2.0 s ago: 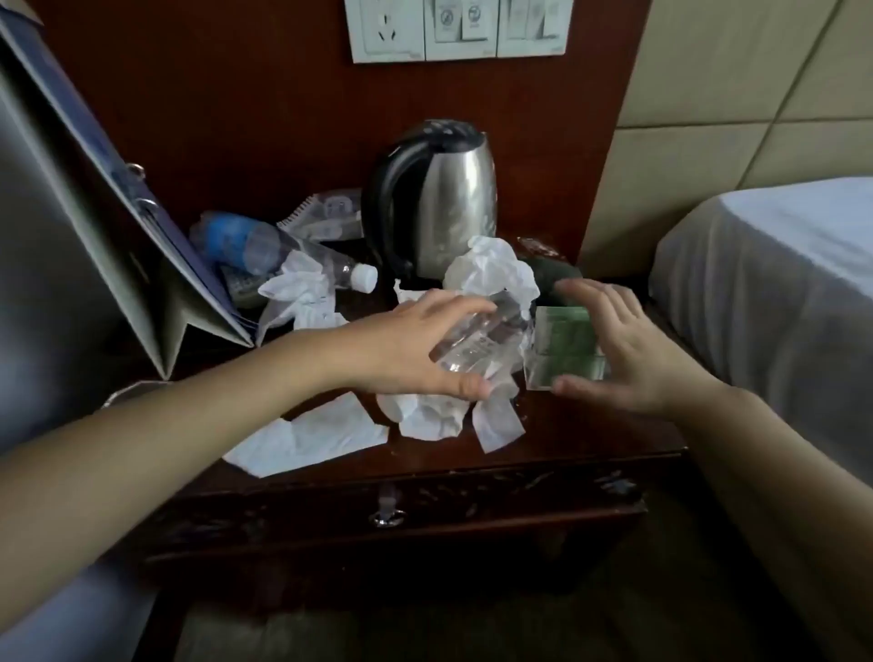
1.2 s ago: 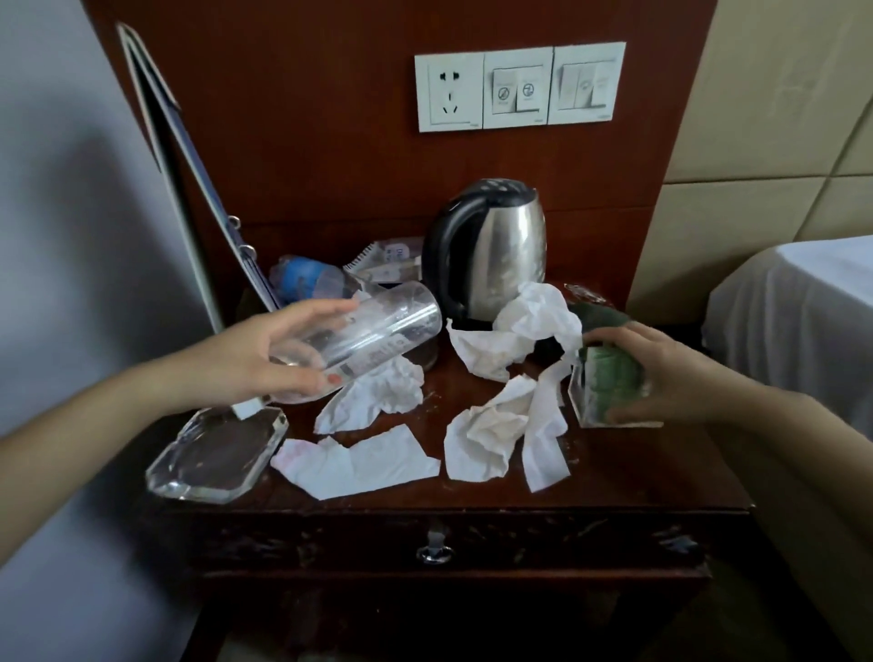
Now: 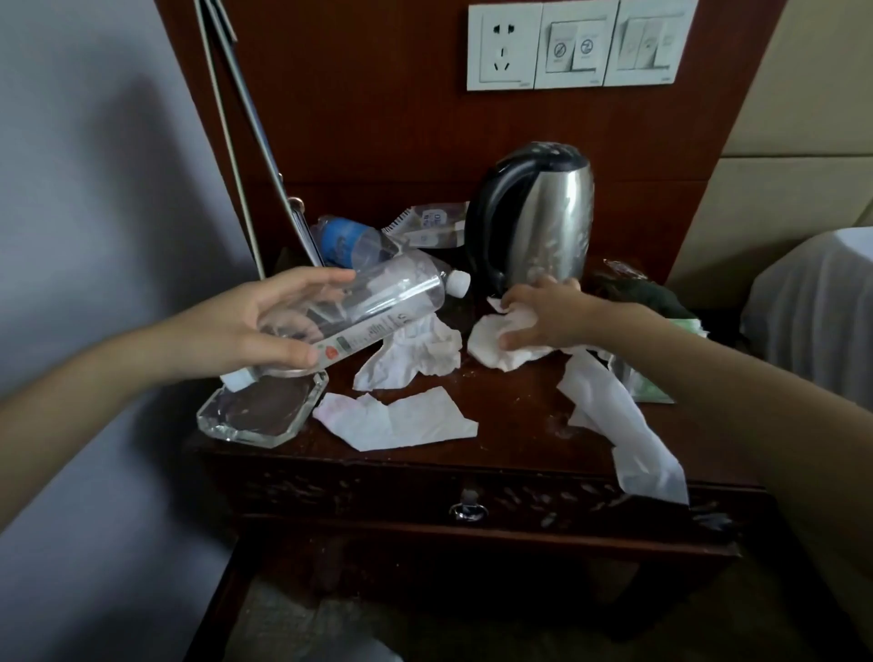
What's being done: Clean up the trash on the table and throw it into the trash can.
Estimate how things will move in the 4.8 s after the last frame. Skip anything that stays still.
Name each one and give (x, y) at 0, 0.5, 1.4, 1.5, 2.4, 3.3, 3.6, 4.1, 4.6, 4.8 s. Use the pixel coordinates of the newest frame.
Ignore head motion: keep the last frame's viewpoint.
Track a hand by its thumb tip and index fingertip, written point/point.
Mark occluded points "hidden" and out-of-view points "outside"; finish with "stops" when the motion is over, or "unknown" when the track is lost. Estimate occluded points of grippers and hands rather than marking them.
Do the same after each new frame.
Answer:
clear plastic bottle with white label: (348, 317) (430, 414) (730, 607) outside outside stops
crumpled white tissues: (511, 337) (572, 250) outside outside outside stops
long white tissue strip: (622, 426) (622, 426) (622, 426) (622, 426) (622, 426) (622, 426) (504, 348) (442, 280) (434, 286) (448, 283)
flat white tissue: (396, 419) (408, 415) outside outside outside hidden hidden hidden hidden hidden
crumpled white tissue wad: (412, 349) (412, 349) (412, 349) (412, 349) hidden (424, 333) (411, 322) (413, 295) (332, 314) (334, 329)
left hand: (318, 369)/(364, 274) (392, 476)/(454, 390) outside outside outside (427, 378)/(445, 331) (418, 353)/(420, 346) (399, 294)/(404, 276) (330, 297)/(332, 272) (329, 322)/(334, 300)
right hand: (498, 346)/(502, 304) (550, 240)/(566, 210) outside outside outside (510, 401)/(513, 342) (509, 331)/(486, 321) (449, 266)/(436, 239) (376, 212)/(386, 193) (348, 269)/(376, 213)

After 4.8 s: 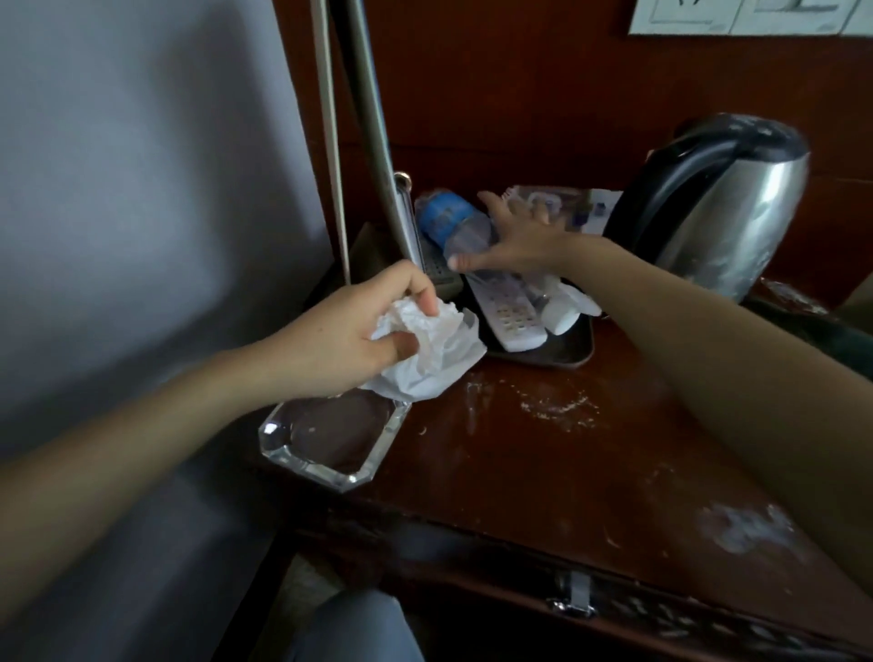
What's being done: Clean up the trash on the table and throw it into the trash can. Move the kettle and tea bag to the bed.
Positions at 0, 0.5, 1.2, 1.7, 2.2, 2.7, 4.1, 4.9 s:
long white tissue strip: (576, 300) (570, 306) outside outside hidden outside hidden hidden
crumpled white tissue wad: (428, 348) (424, 337) (540, 482) outside hidden outside hidden hidden
plastic bottle with blue label: (477, 248) (490, 220) (731, 216) outside outside outside hidden hidden
clear plastic packaging: (566, 209) (592, 241) (643, 302) outside outside outside hidden hidden
steel electric kettle: (716, 212) (716, 212) (716, 212) (716, 212) (716, 212) (716, 212) (716, 212) (713, 229)
left hand: (424, 340)/(438, 316) (412, 334)/(432, 308) (579, 433)/(571, 394) (840, 608)/(836, 652) outside outside (678, 463)/(700, 433) (661, 226)/(682, 208)
right hand: (443, 262)/(480, 191) (471, 246)/(498, 183) (744, 289)/(751, 192) outside unknown

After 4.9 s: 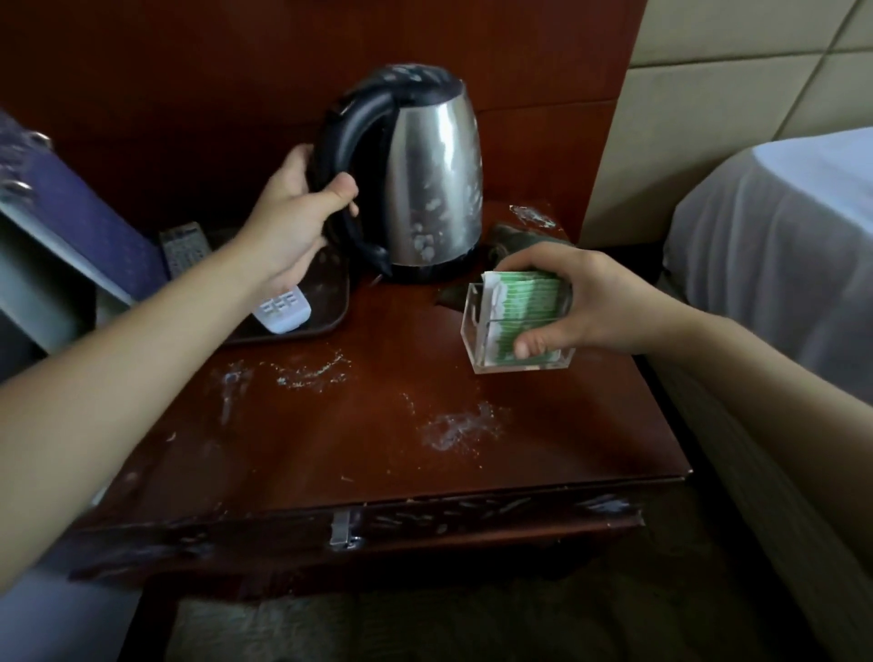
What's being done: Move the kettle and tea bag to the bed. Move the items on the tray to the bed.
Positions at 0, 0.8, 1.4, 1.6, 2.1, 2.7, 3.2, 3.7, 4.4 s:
clear holder with green tea bags: (518, 321) outside hidden hidden outside outside hidden hidden hidden
steel electric kettle: (412, 175) outside outside outside outside outside outside hidden hidden
purple standing calendar: (61, 232) (61, 232) (61, 232) (61, 232) (61, 232) (61, 232) (61, 232) (61, 232) (27, 180)
right hand: (506, 351)/(487, 270) outside unknown

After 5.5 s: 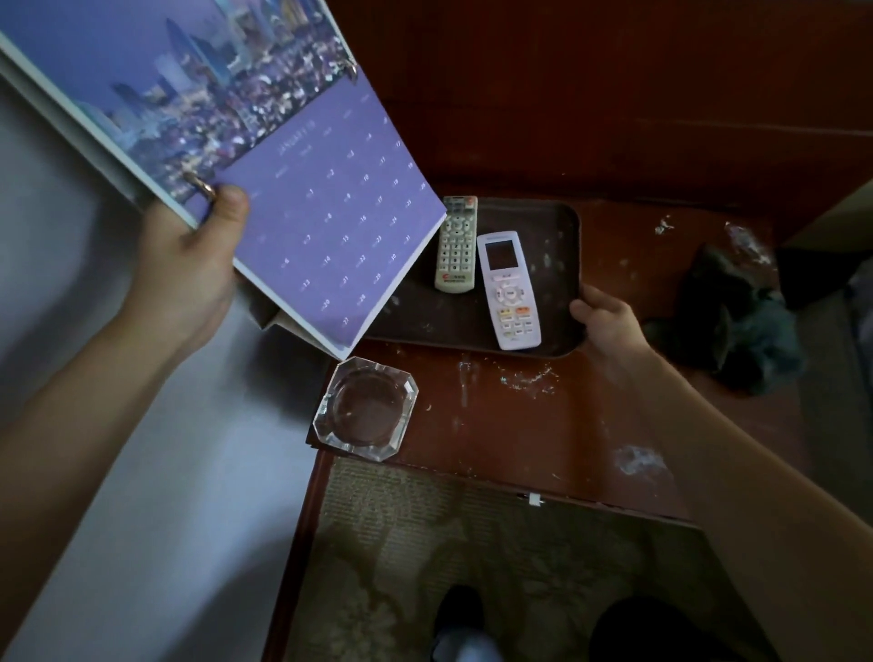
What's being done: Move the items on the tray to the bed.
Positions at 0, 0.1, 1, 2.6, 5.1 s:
purple standing calendar: (259, 137) (268, 137) (240, 151) (201, 137) (652, 89)
dark brown tray: (457, 276) (474, 282) (514, 348) (515, 344) (832, 425)
white remote control: (509, 289) (527, 296) (588, 372) (573, 352) outside
grey remote control: (457, 243) (473, 249) (523, 315) (521, 286) (863, 365)
glass ashtray: (366, 408) (366, 408) (366, 408) (436, 350) (681, 411)
left hand: (239, 177)/(272, 175) (247, 181)/(276, 176) (184, 194)/(198, 189) (71, 138)/(108, 155) (757, 125)/outside
right hand: (576, 307)/(571, 287) (597, 314)/(589, 294) (652, 383)/(640, 361) (456, 308)/(448, 320) outside

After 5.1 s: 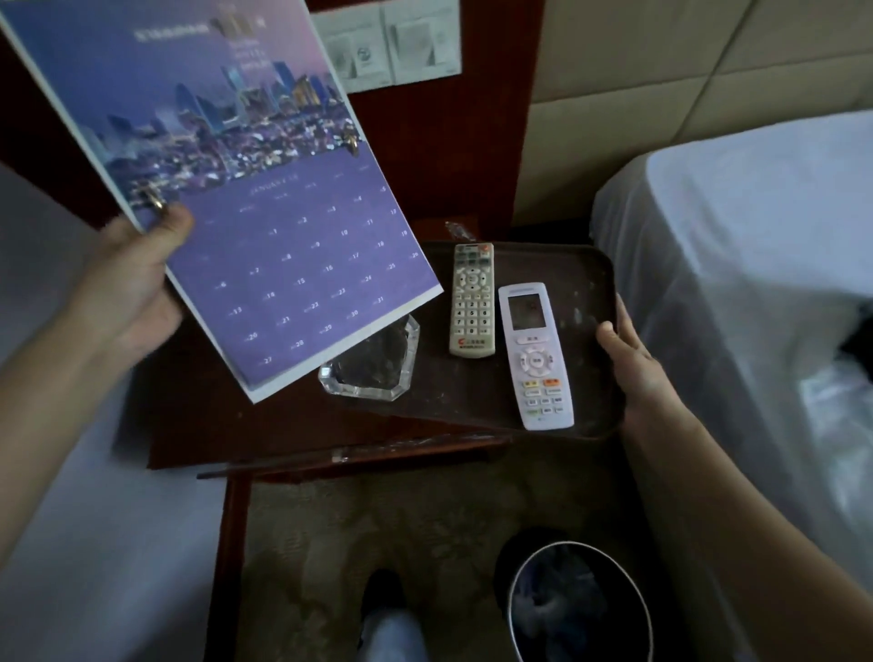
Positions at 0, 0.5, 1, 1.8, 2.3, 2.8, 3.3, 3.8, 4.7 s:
purple standing calendar: (245, 177) (841, 154) outside outside outside outside outside outside hidden
dark brown tray: (471, 341) (773, 394) outside outside outside outside outside outside hidden
white remote control: (535, 356) outside outside outside outside outside outside outside hidden
grey remote control: (472, 299) (785, 353) outside outside outside outside outside outside hidden
glass ashtray: (370, 359) (639, 398) (801, 508) outside outside outside outside outside hidden
left hand: (196, 210)/(227, 206) (849, 188)/(723, 178) outside outside outside outside outside outside (508, 405)/(517, 385)
right hand: (597, 322)/(606, 287) outside outside outside outside outside outside outside (586, 397)/(564, 385)

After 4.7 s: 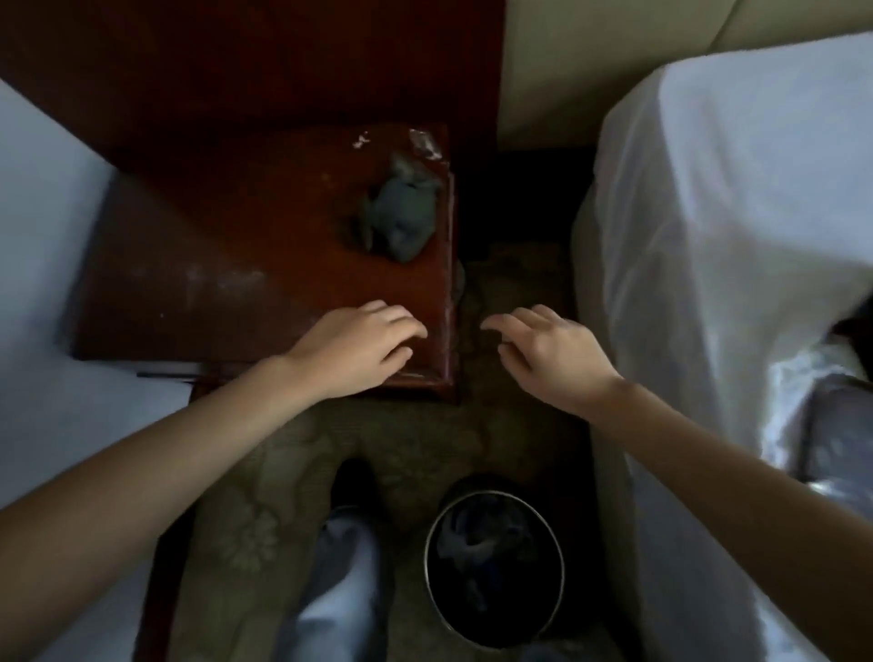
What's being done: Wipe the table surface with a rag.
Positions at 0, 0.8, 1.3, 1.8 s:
dark green rag: (397, 210) (333, 130) (313, 184) (346, 173)
left hand: (415, 342)/(435, 323) (269, 228)/(301, 193) (269, 223)/(302, 194) (260, 225)/(305, 200)
right hand: (504, 345)/(488, 329) (360, 162)/(364, 151) (347, 242)/(341, 228) (360, 206)/(367, 185)

